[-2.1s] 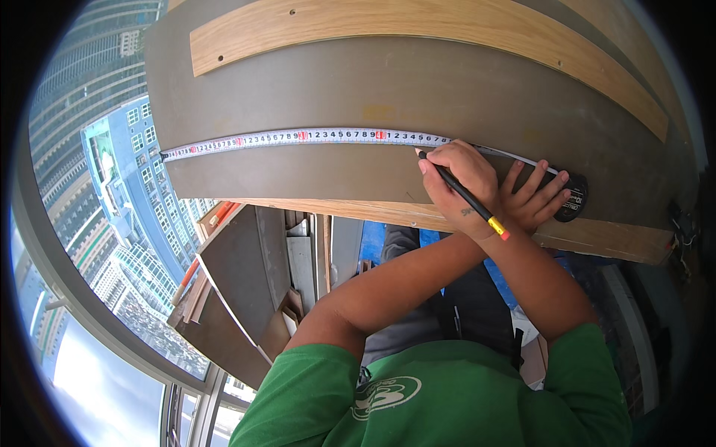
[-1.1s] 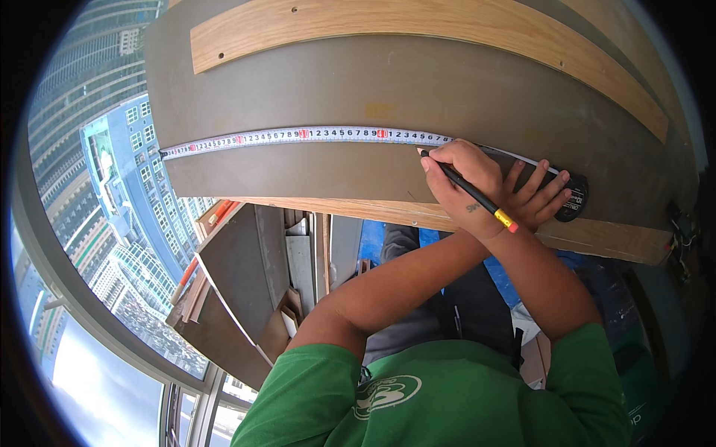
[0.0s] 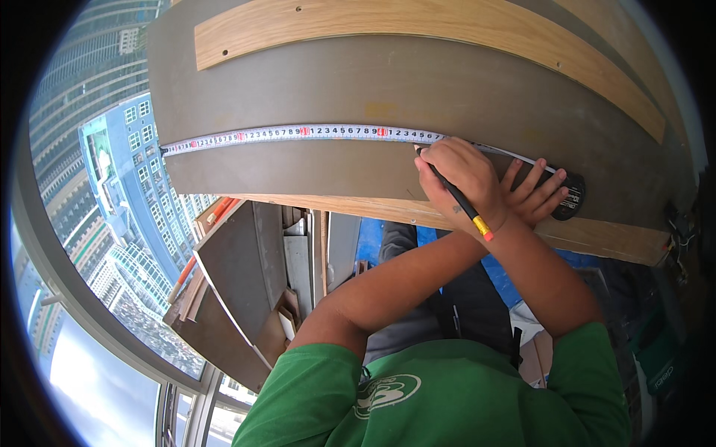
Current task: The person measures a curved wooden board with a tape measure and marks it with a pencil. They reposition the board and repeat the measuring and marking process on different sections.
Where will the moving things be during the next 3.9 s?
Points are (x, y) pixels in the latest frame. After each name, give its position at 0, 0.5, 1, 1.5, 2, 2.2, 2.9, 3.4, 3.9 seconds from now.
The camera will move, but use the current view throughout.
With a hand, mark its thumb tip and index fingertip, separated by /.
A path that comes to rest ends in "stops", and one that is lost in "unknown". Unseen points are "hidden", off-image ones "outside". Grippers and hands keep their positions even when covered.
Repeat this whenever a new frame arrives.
black pencil with eraser: (454, 193) (525, 217) (566, 205) (557, 214) (575, 279) (587, 280) hidden hidden (584, 270)
black tape measure: (568, 194) (571, 188) (556, 189) (545, 197) (567, 263) (580, 269) (616, 267) (637, 195) (643, 210)
narrow light wooden plank: (431, 17) (431, 17) (431, 17) (431, 17) (431, 17) (431, 17) (431, 17) (551, 53) (439, 122)
left hand: (544, 210)/(561, 188) (526, 200)/(544, 175) (521, 204)/(546, 171) (473, 182)/(478, 178) (532, 255)/(531, 250) (551, 258)/(558, 247) (541, 147)/(557, 104) (492, 58)/(485, 1) (398, 191)/(342, 148)
right hand: (426, 162)/(429, 158) (486, 177)/(489, 166) (539, 192)/(565, 174) (532, 209)/(560, 188) (558, 278)/(583, 254) (572, 283)/(594, 261) (618, 257)/(627, 256) (640, 185)/(651, 191) (575, 251)/(590, 245)

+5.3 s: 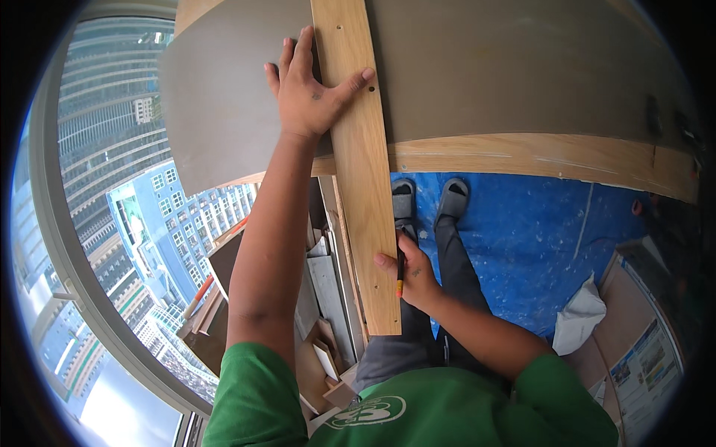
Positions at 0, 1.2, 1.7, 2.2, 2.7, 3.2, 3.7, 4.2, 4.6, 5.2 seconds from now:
left hand: (369, 74)/(303, 32) (375, 83)/(310, 33) (377, 87)/(309, 37) (374, 79)/(308, 34) stops

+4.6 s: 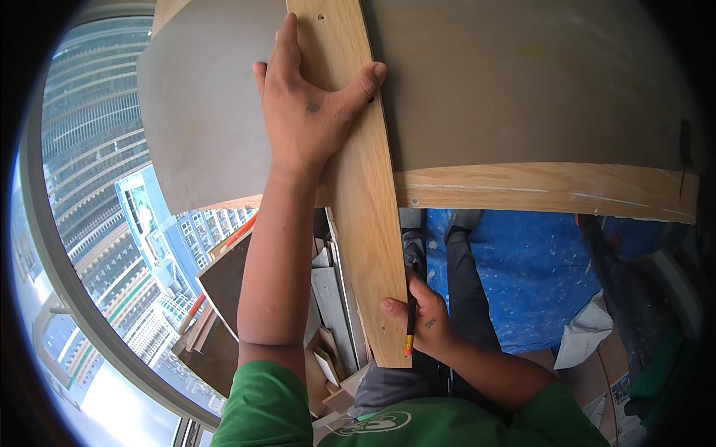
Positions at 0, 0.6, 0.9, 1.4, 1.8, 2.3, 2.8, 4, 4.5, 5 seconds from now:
black pencil with eraser: (412, 313) (412, 314) (413, 314) (469, 293) (478, 255) (444, 199) (414, 180) (528, 213) (467, 194) (490, 225)
right hand: (385, 300)/(387, 270) (385, 301)/(389, 269) (385, 301)/(389, 269) (438, 271)/(442, 244) (451, 233)/(448, 189) (403, 173)/(418, 160) (389, 167)/(407, 165) (514, 202)/(504, 146) (438, 174)/(443, 148) (459, 230)/(461, 201)

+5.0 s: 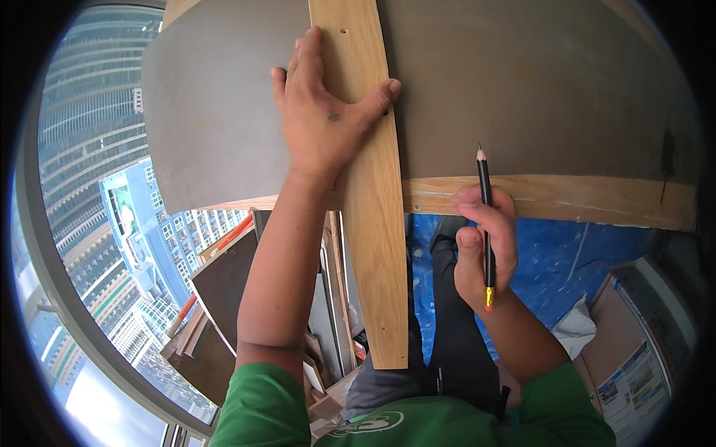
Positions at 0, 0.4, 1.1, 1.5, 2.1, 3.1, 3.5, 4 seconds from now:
black pencil with eraser: (487, 227) (442, 298) (426, 251) (428, 254) (428, 254) (466, 214) (447, 160) (446, 160)
left hand: (392, 90)/(311, 33) (396, 88)/(311, 36) (396, 90)/(305, 37) (394, 88)/(304, 38) (393, 82)/(308, 39) (380, 78)/(304, 39) stops
right hand: (460, 231)/(461, 206) (416, 285)/(413, 269) (392, 243)/(383, 220) (393, 244)/(383, 217) (394, 244)/(383, 219) (445, 201)/(452, 172) (421, 145)/(428, 131) (421, 144)/(426, 133)

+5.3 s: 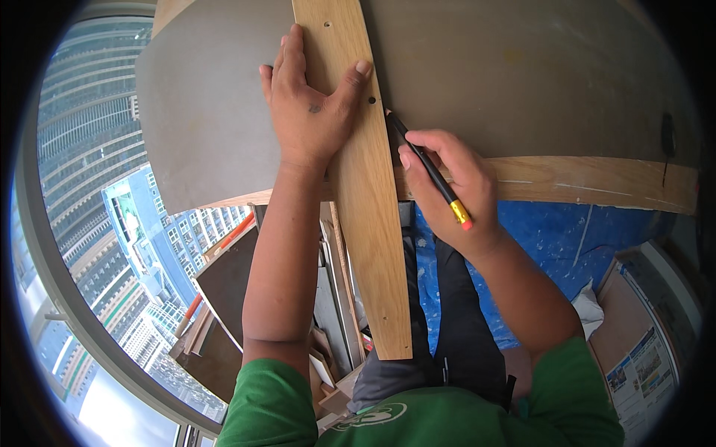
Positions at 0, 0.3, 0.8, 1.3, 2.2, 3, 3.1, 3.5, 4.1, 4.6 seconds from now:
black pencil with eraser: (428, 169) (429, 147) (526, 277) (542, 303) hidden hidden hidden hidden hidden hidden
narrow light wooden plank: (357, 129) (358, 129) (354, 128) (342, 119) (242, 255) (658, 297) (666, 288) (695, 176) (652, 57) (616, 32)
left hand: (368, 67)/(294, 35) (368, 67)/(296, 34) (373, 106)/(277, 61) (398, 292)/(319, 250) (326, 406)/(290, 392) (537, 416)/(537, 393) (550, 409)/(556, 384) (655, 261)/(665, 186) (625, 49)/(607, 5) (573, 13)/outside
right hand: (409, 157)/(413, 140) (406, 139)/(410, 123) (507, 271)/(509, 259) (531, 302)/(533, 297) (562, 341)/(561, 338) (561, 332)/(561, 331) (549, 333)/(550, 333) (537, 337)/(537, 337) (594, 347)/(593, 349) (609, 342)/(608, 342)

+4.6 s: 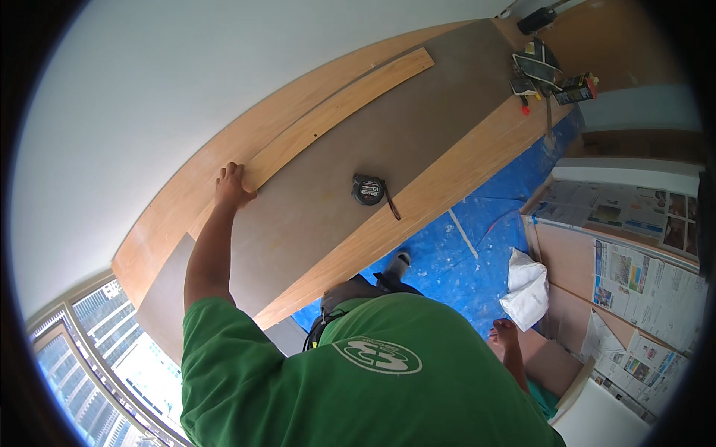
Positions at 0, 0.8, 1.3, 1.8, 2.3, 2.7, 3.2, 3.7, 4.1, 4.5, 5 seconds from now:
black pencil with eraser: hidden hidden (352, 289) (251, 333) (240, 259) (277, 228) (298, 241) (294, 230) (272, 230) (230, 242) (204, 261)
black tape measure: (368, 189) (385, 218) (351, 321) (261, 359) (232, 292) (249, 261) (259, 261) (266, 253) (256, 252) (223, 264) (204, 283)
narrow light wooden plank: (307, 130) (286, 128) stops
large gray-brown board: (336, 170) (336, 170) (336, 170) (336, 170) (336, 170) (266, 234) (289, 220) (236, 229) (220, 240) stops
left hand: (252, 195)/(241, 166) (399, 221)/(369, 215) (362, 307)/(355, 300) (256, 345)/(264, 332) (211, 341)/(206, 341) (169, 338)/(165, 341) (154, 325)/(155, 336) (143, 298)/(139, 309) (139, 292)/(137, 304) (134, 306)/(134, 315) (175, 347)/(179, 345)
right hand: (492, 323)/(493, 323) (513, 201)/(510, 199) (376, 314)/(339, 294) (279, 352)/(255, 341) (251, 287)/(239, 263) (277, 261)/(274, 234) (282, 266)/(289, 242) (289, 257)/(288, 232) (274, 254)/(272, 229) (240, 266)/(233, 241) (219, 285)/(210, 260)

